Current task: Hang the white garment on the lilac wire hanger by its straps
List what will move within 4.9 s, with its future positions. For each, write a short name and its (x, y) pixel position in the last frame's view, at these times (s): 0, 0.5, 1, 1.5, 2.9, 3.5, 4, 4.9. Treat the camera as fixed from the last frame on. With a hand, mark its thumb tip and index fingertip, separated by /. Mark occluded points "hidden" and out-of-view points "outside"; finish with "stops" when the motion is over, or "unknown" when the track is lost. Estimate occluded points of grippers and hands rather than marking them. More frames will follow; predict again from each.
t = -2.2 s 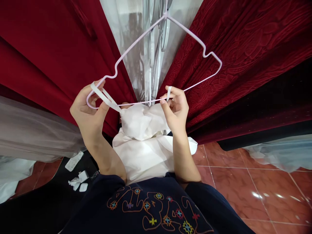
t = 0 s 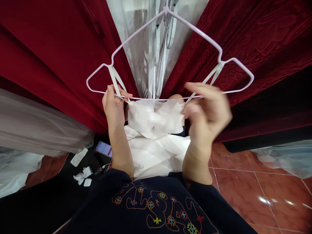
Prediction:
lilac wire hanger: (167, 62) (162, 62) (160, 62) (150, 65) (150, 65) (153, 68) (165, 65) (152, 60)
white strappy garment: (155, 135) (147, 137) (144, 137) (144, 138) (151, 140) (148, 137) (145, 137) (150, 136)
left hand: (104, 79)/(118, 92) (125, 99)/(132, 108) (87, 95)/(91, 88) (120, 91)/(132, 98) (118, 90)/(129, 96) (110, 98)/(108, 90) (91, 105)/(74, 79) (96, 89)/(112, 97)
right hand: (198, 91)/(184, 94) (158, 97)/(155, 98) (158, 98)/(155, 99) (190, 104)/(199, 95) (231, 99)/(219, 92) (165, 95)/(167, 88) (169, 94)/(170, 85) (177, 94)/(171, 85)

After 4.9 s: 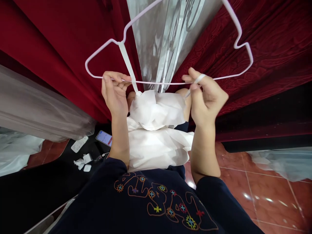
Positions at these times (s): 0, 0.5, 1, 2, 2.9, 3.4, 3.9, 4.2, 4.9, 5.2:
lilac wire hanger: (173, 39) (180, 39) (191, 47) (179, 46) (169, 39) (164, 41) (171, 44) (170, 46) (187, 53) (183, 50)
white strappy garment: (158, 129) (160, 130) (162, 131) (154, 130) (160, 129) (158, 129) (163, 130) (165, 129) (154, 129) (153, 130)
left hand: (103, 72)/(120, 83) (93, 63)/(116, 80) (107, 70)/(122, 85) (107, 72)/(111, 69) (129, 67)/(138, 85) (129, 71)/(138, 85) (123, 68)/(136, 86) (124, 68)/(140, 84) (95, 93)/(101, 79) (103, 86)/(92, 71)
right hand: (193, 85)/(189, 74) (242, 70)/(253, 53) (192, 101)/(190, 92) (177, 89)/(174, 89) (188, 97)/(190, 96) (179, 95)/(184, 91) (283, 66)/(249, 55) (203, 80)/(200, 65) (189, 87)/(183, 89) (186, 86)/(181, 88)

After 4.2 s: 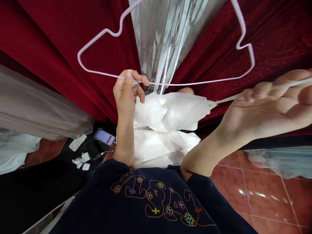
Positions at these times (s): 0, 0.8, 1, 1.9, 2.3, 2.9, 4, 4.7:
lilac wire hanger: (172, 39) (190, 48) (186, 45) (179, 38) (182, 32) (191, 35) (184, 39) (180, 49)
white strappy garment: (165, 129) (153, 128) (152, 129) (152, 127) (162, 129) (160, 128) (151, 129) (157, 128)
left hand: (122, 63)/(139, 81) (91, 90)/(97, 74) (99, 82)/(87, 65) (102, 68)/(119, 74) (99, 64)/(111, 77) (99, 64)/(114, 78) (112, 73)/(120, 70) (112, 63)/(130, 81)
right hand: (206, 78)/(203, 61) (190, 85)/(184, 87) (187, 84)/(181, 86) (183, 87)/(181, 80) (254, 59)/(252, 52) (295, 54)/(287, 80) (168, 94)/(167, 85) (201, 88)/(203, 89)

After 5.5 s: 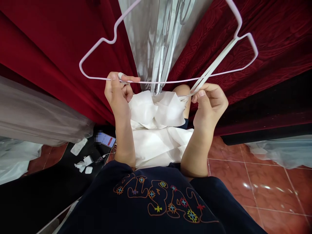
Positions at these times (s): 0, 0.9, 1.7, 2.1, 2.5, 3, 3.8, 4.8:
lilac wire hanger: (172, 39) (174, 34) (181, 37) (179, 37) (182, 35) (176, 31) (178, 29) (184, 34)
left hand: (107, 68)/(121, 83) (121, 70)/(131, 85) (126, 65)/(118, 64) (128, 55)/(121, 62) (128, 67)/(113, 37) (107, 69)/(113, 74) (104, 64)/(110, 73) (137, 79)/(140, 83)
right hand: (198, 91)/(197, 88) (182, 81)/(178, 85) (188, 83)/(183, 86) (185, 84)/(181, 87) (184, 86)/(179, 88) unknown

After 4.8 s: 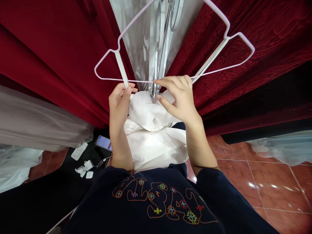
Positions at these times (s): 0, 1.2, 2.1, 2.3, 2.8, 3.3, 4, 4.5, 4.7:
lilac wire hanger: (174, 40) (156, 43) (152, 44) (152, 44) (156, 40) (154, 41) (180, 39) (178, 40) (177, 39)
left hand: (132, 84)/(135, 87) (115, 78)/(119, 83) (113, 80)/(119, 84) (112, 80)/(119, 85) (110, 78)/(117, 84) (110, 79)/(116, 86) (116, 87)/(114, 84) (105, 78)/(91, 60) (117, 65)/(110, 53)
right hand: (157, 98)/(152, 82) (192, 90)/(200, 72) (193, 75)/(196, 66) (205, 71)/(203, 69) (197, 80)/(208, 78) (265, 67)/(297, 41) (175, 85)/(182, 68) (173, 87)/(181, 68) (174, 87)/(181, 70)

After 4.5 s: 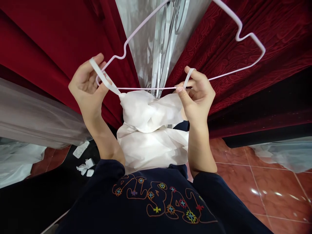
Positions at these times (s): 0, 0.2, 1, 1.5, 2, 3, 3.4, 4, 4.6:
lilac wire hanger: (181, 43) (181, 42) (171, 41) (166, 42) (171, 40) (173, 42) (170, 44) (169, 42) (172, 46)
left hand: (111, 78)/(98, 61) (122, 66)/(116, 55) (97, 80)/(108, 85) (89, 80)/(102, 88) (94, 80)/(105, 86) (95, 75)/(123, 74) (91, 81)/(98, 76) (120, 76)/(131, 81) (120, 76)/(131, 79)
right hand: (176, 88)/(184, 70) (177, 88)/(184, 72) (235, 80)/(249, 62) (237, 54)/(252, 38) (222, 50)/(233, 37) (168, 83)/(167, 85) (166, 85)/(165, 85) (188, 91)/(195, 85) (196, 92)/(202, 84)

